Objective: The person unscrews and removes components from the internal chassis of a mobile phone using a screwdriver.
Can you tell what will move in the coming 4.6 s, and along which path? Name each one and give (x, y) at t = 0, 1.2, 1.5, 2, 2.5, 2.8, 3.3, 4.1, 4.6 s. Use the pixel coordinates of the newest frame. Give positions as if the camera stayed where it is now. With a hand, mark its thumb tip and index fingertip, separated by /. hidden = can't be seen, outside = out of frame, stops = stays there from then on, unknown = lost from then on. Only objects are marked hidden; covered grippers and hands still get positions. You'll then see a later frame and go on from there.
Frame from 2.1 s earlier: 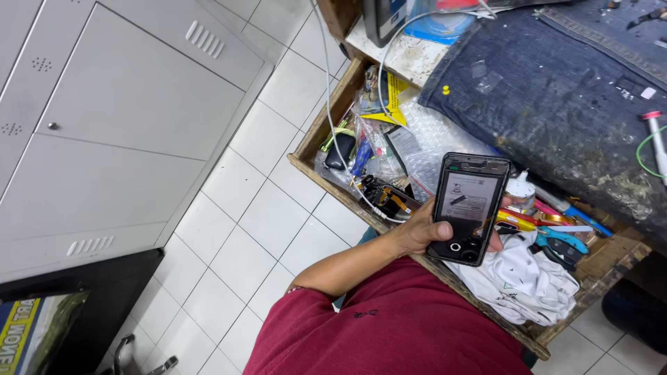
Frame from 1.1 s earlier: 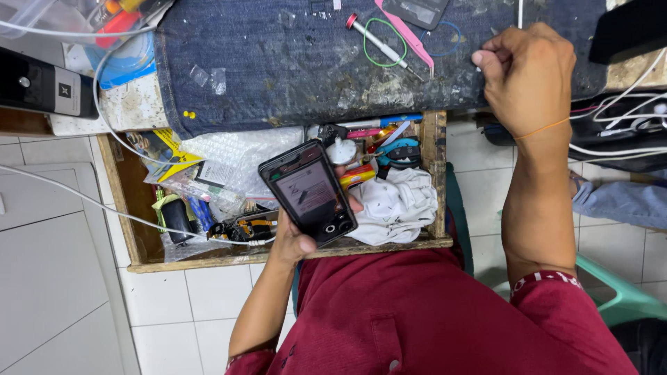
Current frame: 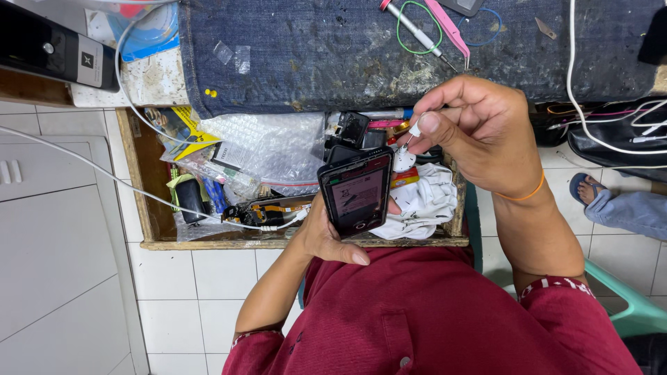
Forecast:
black smartphone with exposed battery: (356, 193) (365, 193) (369, 188) (378, 189) (372, 186) (370, 183) (295, 233) (195, 299) (189, 357)
small white glue cap: (417, 127) (414, 169) (413, 176) (414, 175) (415, 174) (408, 168) hidden hidden hidden
left hand: (367, 263)/(383, 183) (383, 251)/(391, 192) (372, 243)/(387, 199) (386, 243)/(387, 207) (378, 238)/(380, 210) (378, 233)/(386, 203) (316, 268)/(316, 222) (182, 321)/(205, 272) (179, 362)/(206, 312)
right hand: (425, 119)/(420, 111) (406, 160)/(416, 154) (422, 182)/(415, 168) (413, 184)/(424, 180) (419, 186)/(416, 171) (409, 178)/(416, 177) (336, 209)/(324, 193) (220, 258)/(213, 256) (207, 329)/(201, 323)

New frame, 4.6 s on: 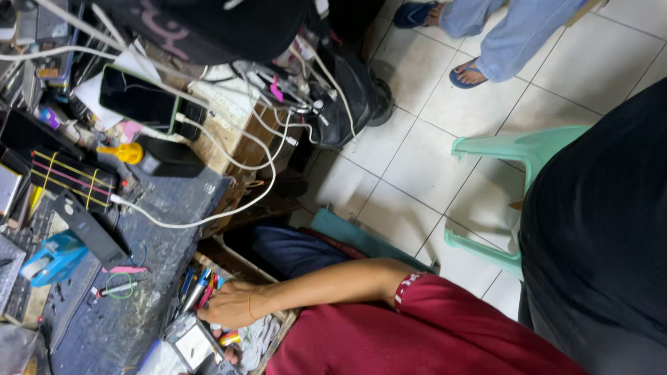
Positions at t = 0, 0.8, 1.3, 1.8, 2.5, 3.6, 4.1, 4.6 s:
black smartphone with exposed battery: (200, 349) (270, 235) (359, 173) (343, 159) (407, 167) (328, 64) (348, 85) (346, 79)
silver screwdriver with red cap: (116, 289) (116, 289) (116, 289) (116, 289) (116, 289) outside outside outside
left hand: (191, 353)/(218, 305) (275, 253)/(290, 220) (379, 227)/(376, 187) (327, 175)/(367, 126) (254, 220)/(380, 183) (282, 59)/(360, 45) (306, 65)/(378, 60) (344, 74)/(364, 43)
right hand: (219, 322)/(213, 315) (313, 204)/(306, 201) (413, 169)/(410, 164) (464, 136)/(478, 99) (419, 157)/(426, 56) outside outside outside

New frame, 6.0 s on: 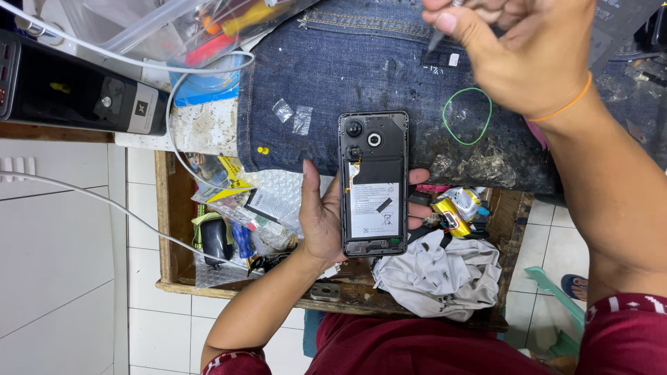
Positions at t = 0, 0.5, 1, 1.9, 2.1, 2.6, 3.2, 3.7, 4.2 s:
silver screwdriver with red cap: (442, 28) (434, 30) (426, 57) (414, 89) (390, 119) (396, 112) (440, 37) (429, 48) (426, 55)
left hand: (298, 162)/(399, 150) (300, 164)/(398, 150) (301, 166)/(398, 151) (313, 160)/(401, 157) (319, 159)/(403, 155) (322, 158)/(405, 158) stops
right hand: (455, 26)/(449, 20) (453, 19)/(445, 14) (446, 30)/(451, 28) (404, 93)/(408, 59) (390, 120)/(382, 94) (393, 102)/(387, 73) (457, 25)/(449, 17) (458, 25)/(458, 23) (427, 56)/(439, 28)

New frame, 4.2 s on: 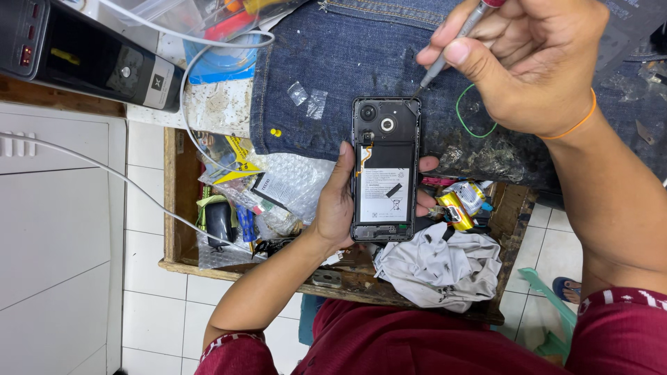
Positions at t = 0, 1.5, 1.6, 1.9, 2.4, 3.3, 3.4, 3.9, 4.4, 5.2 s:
silver screwdriver with red cap: (459, 40) (453, 48) (453, 47) (453, 49) (455, 49) (448, 28) (448, 32) (445, 27) (458, 38) (441, 59)
right hand: (458, 41)/(475, 12) (451, 50)/(467, 16) (448, 51)/(466, 19) (447, 52)/(463, 16) (452, 47)/(466, 19) (460, 9)/(443, 15) (460, 9)/(449, 14) (460, 10)/(450, 9) (457, 47)/outside (427, 67)/(454, 20)

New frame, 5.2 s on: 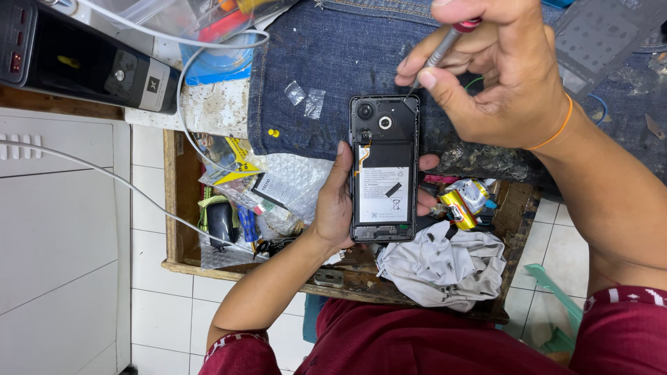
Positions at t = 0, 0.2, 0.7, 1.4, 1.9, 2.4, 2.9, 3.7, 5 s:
silver screwdriver with red cap: (439, 53) (438, 60) (443, 76) (464, 66) (473, 21) (472, 25) (468, 41) (463, 45) (444, 76)
right hand: (425, 62)/(451, 11) (414, 69)/(451, 18) (424, 76)/(431, 36) (437, 58)/(446, 22) (489, 25)/(495, 0) (478, 23)/(487, 7) (466, 42)/(487, 28) (460, 44)/(478, 27) (432, 85)/(435, 43)

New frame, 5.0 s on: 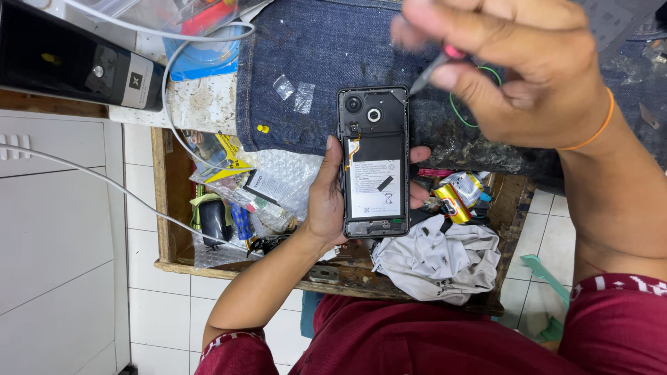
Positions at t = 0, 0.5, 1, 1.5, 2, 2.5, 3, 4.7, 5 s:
silver screwdriver with red cap: (435, 69) (444, 52) (459, 33) (470, 19) (450, 57) (438, 62) (429, 99) hidden (473, 20)
right hand: (423, 79)/(424, 35) (445, 53)/(453, 53) unknown

